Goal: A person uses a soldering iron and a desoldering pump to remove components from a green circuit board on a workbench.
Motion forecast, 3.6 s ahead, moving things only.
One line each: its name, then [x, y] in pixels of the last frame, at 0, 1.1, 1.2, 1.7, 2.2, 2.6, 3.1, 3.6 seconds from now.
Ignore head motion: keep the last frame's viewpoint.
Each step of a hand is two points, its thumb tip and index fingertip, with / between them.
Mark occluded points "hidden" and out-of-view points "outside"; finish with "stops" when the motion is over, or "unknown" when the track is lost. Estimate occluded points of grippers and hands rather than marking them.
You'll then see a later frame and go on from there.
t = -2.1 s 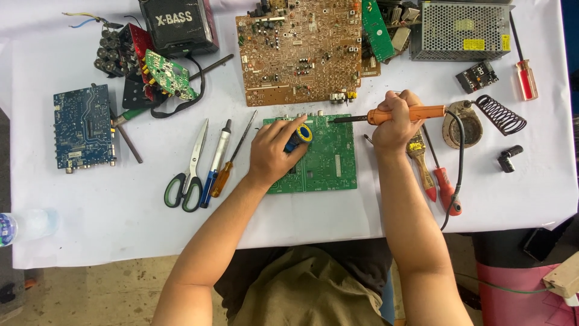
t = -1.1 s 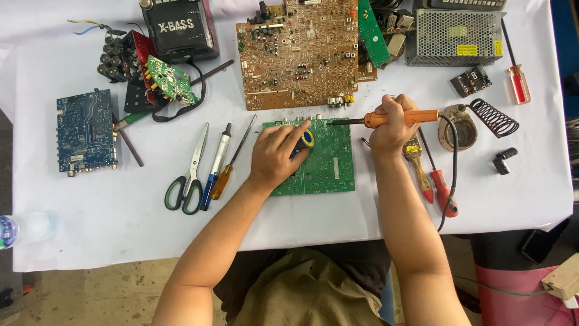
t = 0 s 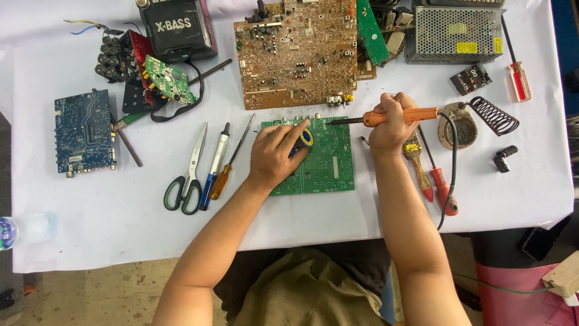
orange soldering iron: [385, 118] [385, 118] [385, 118] [385, 118] [374, 117] [490, 165] [548, 167] [506, 149]
blue and yellow solder spool: [304, 139] [304, 139] [305, 139] [298, 138] [275, 130] [270, 129] [262, 128] [234, 184]
left hand: [306, 143]/[307, 121] [307, 142]/[307, 119] [306, 142]/[308, 119] [305, 140]/[303, 119] [286, 136]/[276, 110] [282, 132]/[272, 112] [273, 131]/[264, 113] [249, 180]/[238, 175]
right hand: [384, 99]/[382, 117] [385, 99]/[382, 117] [384, 99]/[382, 117] [385, 100]/[381, 118] [411, 108]/[369, 104] [546, 162]/[487, 157] outside/[554, 161] [519, 138]/[512, 141]

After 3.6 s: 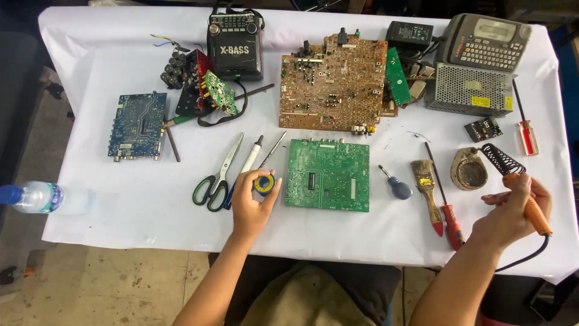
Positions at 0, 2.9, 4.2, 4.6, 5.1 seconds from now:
left hand: [279, 180]/[270, 175] [280, 266]/[284, 270] unknown
right hand: [528, 179]/[522, 182] [390, 193]/[403, 182] [380, 195]/[393, 181] [379, 195]/[391, 182] [356, 192]/[373, 175]

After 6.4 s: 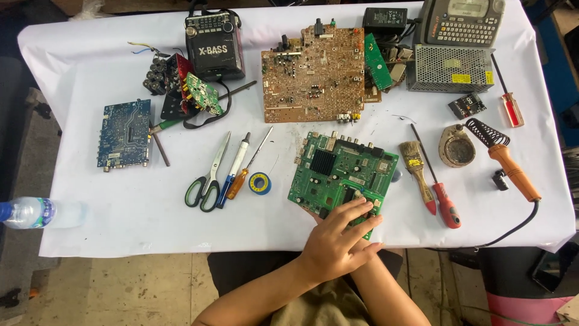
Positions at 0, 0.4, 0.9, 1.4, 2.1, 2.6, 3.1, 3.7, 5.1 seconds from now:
blue and yellow solder spool: [260, 183] [260, 183] [260, 183] [260, 183] [260, 183] [260, 183] [257, 185] [249, 116] [246, 124]
green circuit board with black heatsink: [343, 179] [346, 180] [331, 175] [326, 169] [322, 164] [322, 165] [318, 168] stops
left hand: [380, 241]/[378, 219] [316, 193]/[287, 164] [295, 187]/[284, 167] [301, 190]/[285, 170] [320, 198]/[302, 169] [318, 203]/[306, 179] [271, 188]/[255, 166] [256, 119]/[248, 106] [252, 179]/[248, 174]
right hand: [361, 187]/[349, 174] [369, 184]/[355, 176] [389, 170]/[361, 163] [338, 178]/[368, 154] [331, 181]/[354, 159] [332, 181]/[354, 163] [333, 183]/[354, 165] [335, 184]/[350, 169] [336, 183]/[350, 170]

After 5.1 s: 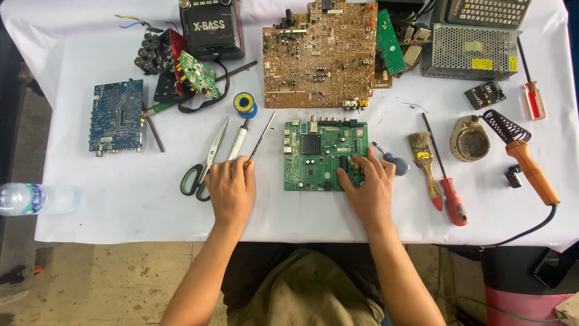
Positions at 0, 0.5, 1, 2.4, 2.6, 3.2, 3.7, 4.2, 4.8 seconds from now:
amber-handled screwdriver: [251, 157] [282, 131] [254, 140] [285, 175] [225, 165] [144, 187] [274, 117] [273, 115] [285, 116]
blue and white pen-shaped tool: [234, 154] [273, 134] [257, 157] [242, 160] [242, 160] [300, 171] [415, 110] [369, 116] [373, 117]
left hand: [251, 165]/[247, 160] [278, 147]/[275, 139] [265, 160]/[250, 147] [287, 193]/[273, 177] [230, 180]/[216, 176] [109, 204]/[72, 182] [234, 103]/[264, 105] [231, 104]/[262, 102] [249, 109]/[279, 103]
right hand: [340, 171]/[355, 158] [342, 166]/[354, 162] [335, 168]/[354, 162] [301, 193]/[304, 188] [261, 195]/[252, 188] [309, 179]/[287, 173] [471, 85]/[436, 105] [404, 99]/[388, 99] [411, 112]/[374, 127]

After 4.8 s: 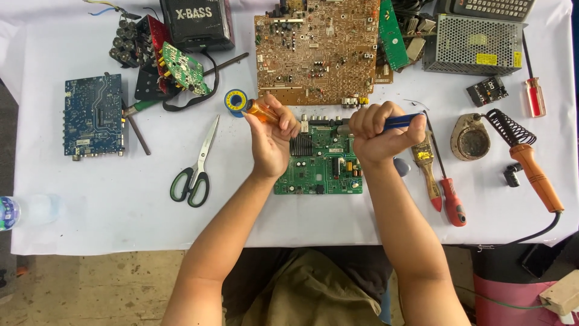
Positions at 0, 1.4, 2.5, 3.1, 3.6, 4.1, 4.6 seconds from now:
amber-handled screwdriver: [285, 125] [304, 133] [292, 137] stops
blue and white pen-shaped tool: [378, 124] [371, 128] [356, 125] [347, 118] [347, 112] [345, 114] [349, 123]
left hand: [244, 116]/[277, 109] [309, 134]/[307, 132] [295, 136]/[293, 133] [295, 139]/[295, 136] stops
right hand: [418, 120]/[377, 134] [412, 124]/[370, 134] [395, 115]/[353, 131] [351, 111]/[342, 118] [340, 110]/[339, 100] [340, 111]/[337, 113] [394, 113]/[351, 132]

